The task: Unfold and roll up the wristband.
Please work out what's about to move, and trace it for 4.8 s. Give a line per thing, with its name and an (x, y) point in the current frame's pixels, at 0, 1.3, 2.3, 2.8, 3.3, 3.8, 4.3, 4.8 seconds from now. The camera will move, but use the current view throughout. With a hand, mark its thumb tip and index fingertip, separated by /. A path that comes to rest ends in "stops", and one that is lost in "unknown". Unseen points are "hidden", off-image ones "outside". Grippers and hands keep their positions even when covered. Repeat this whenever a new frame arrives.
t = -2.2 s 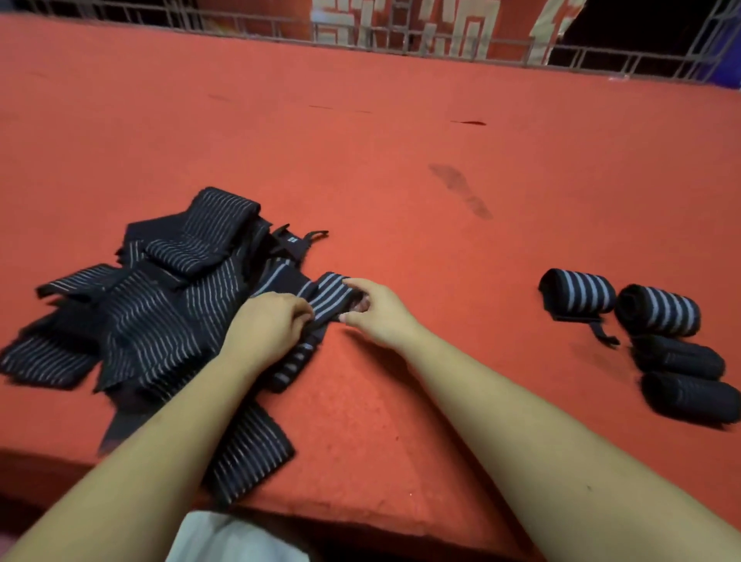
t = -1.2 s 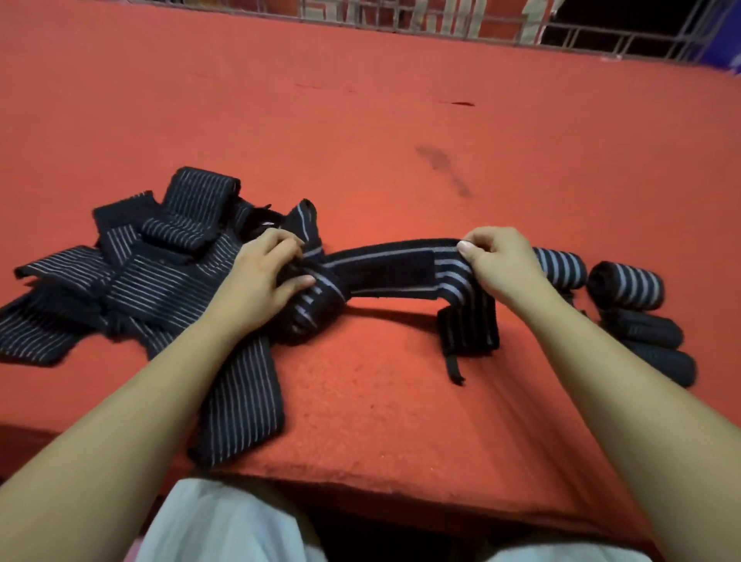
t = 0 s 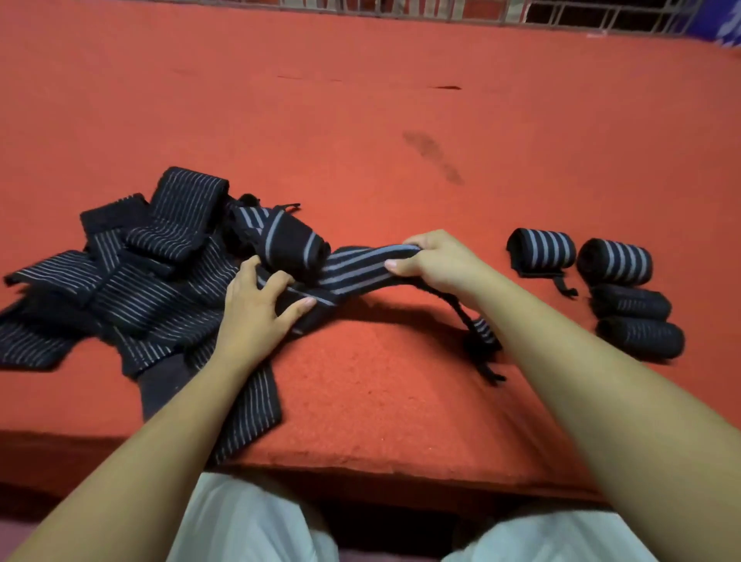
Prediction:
black wristband with grey stripes: (368, 268) (489, 343) (439, 357) (427, 368) (452, 324) (471, 265) (474, 202) (505, 220)
left hand: (311, 301)/(291, 289) (464, 279)/(471, 256) (462, 281)/(446, 261) (446, 280)/(467, 266) (475, 363)/(465, 339) (459, 307)/(471, 274) (407, 272)/(418, 257) (435, 283)/(452, 278)
right hand: (389, 265)/(399, 273) (493, 238)/(497, 251) (487, 245)/(535, 238) (480, 271)/(478, 243) (492, 197)/(516, 207) (556, 159)/(557, 150) (613, 122)/(614, 116) (621, 129)/(614, 130)

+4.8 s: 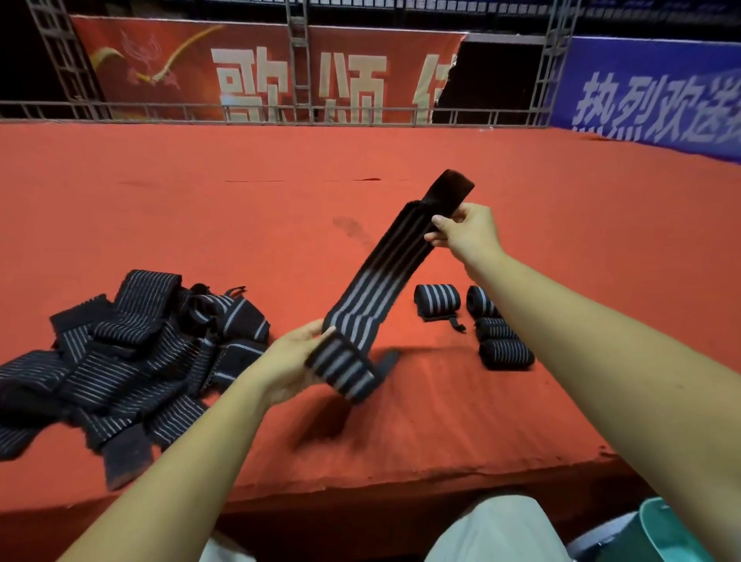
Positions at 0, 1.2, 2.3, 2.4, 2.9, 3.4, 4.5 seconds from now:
black wristband with grey stripes: (376, 284) (361, 371) (382, 407) stops
black wristband with grey stripes: (237, 362) (237, 362) (237, 362) (237, 362) (234, 352) (272, 317) (295, 339)
black wristband with grey stripes: hidden hidden hidden hidden hidden (255, 355) (241, 380)
folded black striped wristband: hidden hidden hidden hidden hidden (253, 299) (275, 337)
left hand: (337, 332)/(350, 327) (351, 387)/(356, 375) (245, 361)/(242, 352) (215, 362)/(202, 340) (210, 380)/(190, 364) (209, 380)/(194, 362) (212, 328)/(222, 351)
right hand: (438, 221)/(434, 222) (369, 329)/(381, 308) (329, 353)/(330, 345) (295, 364)/(300, 344) (244, 336)/(262, 336) (308, 308)/(315, 303) (355, 323)/(364, 321)

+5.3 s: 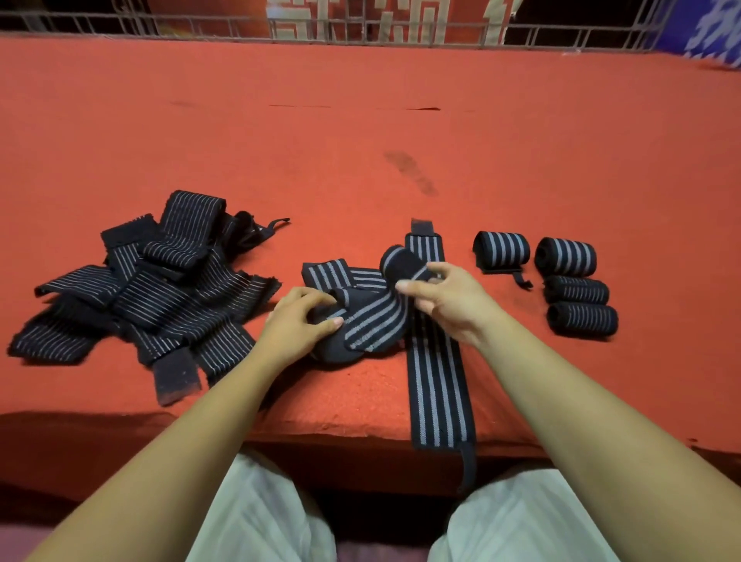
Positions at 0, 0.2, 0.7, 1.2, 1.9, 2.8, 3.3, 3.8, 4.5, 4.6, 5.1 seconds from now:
black wristband with grey stripes: (380, 311) (373, 316) (370, 288) (415, 248) (398, 276) (454, 292) (433, 295) (443, 284) (418, 306) (412, 308) (428, 315)
black wristband with grey stripes: (333, 336) (330, 337) (327, 328) (288, 324) (282, 320) stops
folded black striped wristband: (330, 276) (330, 276) (330, 276) (326, 276) (291, 268) stops
left hand: (343, 321)/(336, 308) (337, 321)/(334, 310) (321, 301)/(313, 307) (266, 291)/(264, 300) (388, 269)/(386, 276) (409, 292)/(399, 270) (384, 283)/(379, 265) (406, 232)/(421, 239) (422, 284)/(431, 281) (419, 283)/(429, 277) (408, 354)/(439, 306)
right hand: (396, 285)/(408, 273) (370, 311)/(380, 294) (382, 300)/(383, 260) (420, 265)/(431, 235) (436, 233)/(433, 249) (495, 246)/(511, 245) (479, 270)/(496, 264) (489, 218)/(493, 239) (428, 217)/(440, 219) (427, 239)/(433, 237) (533, 189)/(536, 188)

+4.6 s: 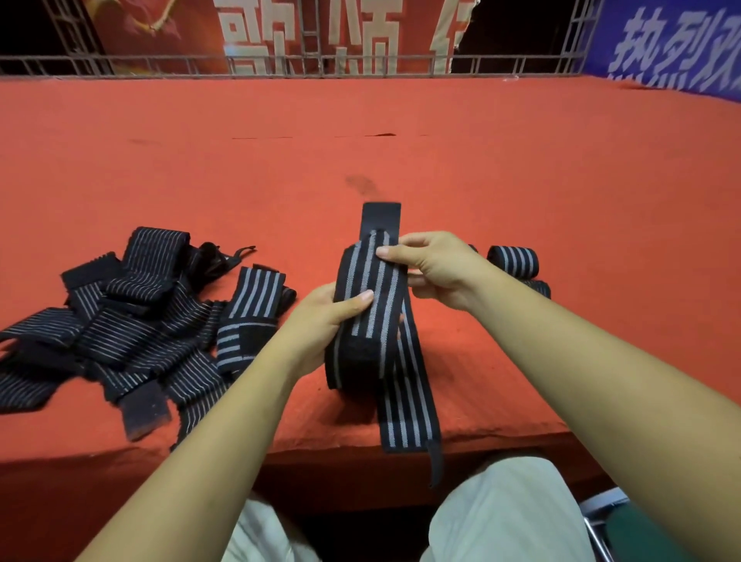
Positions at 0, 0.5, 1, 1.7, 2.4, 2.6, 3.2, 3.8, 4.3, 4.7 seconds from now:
black wristband with grey stripes: (366, 319) (385, 332) (402, 319) (334, 373) (308, 284) (305, 308) (311, 309) (315, 339) (285, 388) (285, 388)
black wristband with grey stripes: (243, 345) (243, 345) (243, 345) (243, 345) (243, 345) (243, 345) (243, 345) (243, 345) (258, 351) (251, 345)
left hand: (372, 295)/(382, 290) (365, 361)/(391, 315) (375, 397)/(385, 371) (395, 292)/(368, 246) (333, 303)/(339, 291) (340, 323)/(343, 307) (335, 333)/(319, 303) (335, 338)/(330, 325) (269, 349)/(268, 332) (255, 326)/(252, 318)
right hand: (376, 255)/(383, 254) (468, 205)/(470, 204) (458, 197)/(461, 192) (371, 239)/(375, 261) (358, 203)/(368, 202) (364, 205)/(373, 202) (356, 250)/(364, 241) (351, 333)/(348, 312) (353, 329)/(345, 311) (277, 306)/(298, 298)

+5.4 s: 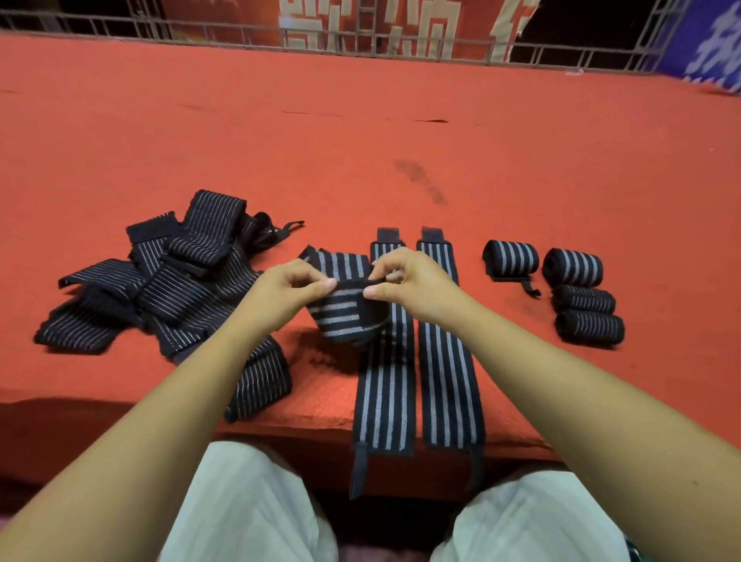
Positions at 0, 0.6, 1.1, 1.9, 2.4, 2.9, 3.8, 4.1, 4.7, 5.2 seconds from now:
black wristband with grey stripes: (347, 311) (396, 314) (381, 328) (412, 346) (409, 357) (449, 360) (458, 301) (447, 314) (427, 308) (434, 321)
folded black striped wristband: (336, 264) (303, 266) (352, 287) stops
left hand: (336, 283)/(331, 292) (286, 284)/(284, 277) (347, 299)/(350, 299) (370, 263)/(372, 248) (331, 276)/(324, 264) (414, 256)/(416, 260) (462, 320)/(471, 258) (423, 374)/(433, 360) (404, 341)/(420, 331) (423, 371)/(441, 350)
right hand: (363, 292)/(370, 292) (424, 306)/(432, 307) (411, 330)/(418, 324) (395, 290)/(413, 264) (476, 287)/(509, 297) (401, 292)/(419, 288) (528, 233)/(535, 230) (535, 227)/(541, 224) (495, 222)/(502, 222) (490, 228)/(497, 229)

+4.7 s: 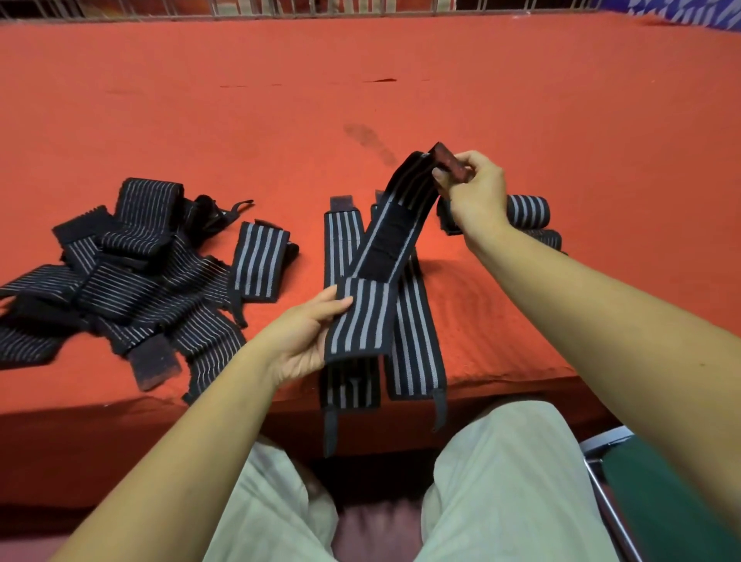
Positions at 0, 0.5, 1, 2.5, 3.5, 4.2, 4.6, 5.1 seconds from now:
black wristband with grey stripes: (376, 269) (385, 280) (405, 285) (409, 292) (411, 289) (411, 285) (411, 287) (406, 291)
left hand: (355, 304)/(372, 292) (377, 329)/(395, 307) (399, 352)/(383, 296) (409, 312)/(403, 276) (388, 217)/(392, 220) (384, 227)/(394, 213) (382, 221)/(388, 210) (392, 215)/(392, 209)
right hand: (434, 174)/(439, 172) (429, 181)/(434, 179) (445, 170)/(444, 164) (388, 201)/(396, 204) (393, 208)/(396, 220) (402, 196)/(405, 202) (402, 196)/(403, 207) (402, 198)/(402, 198)

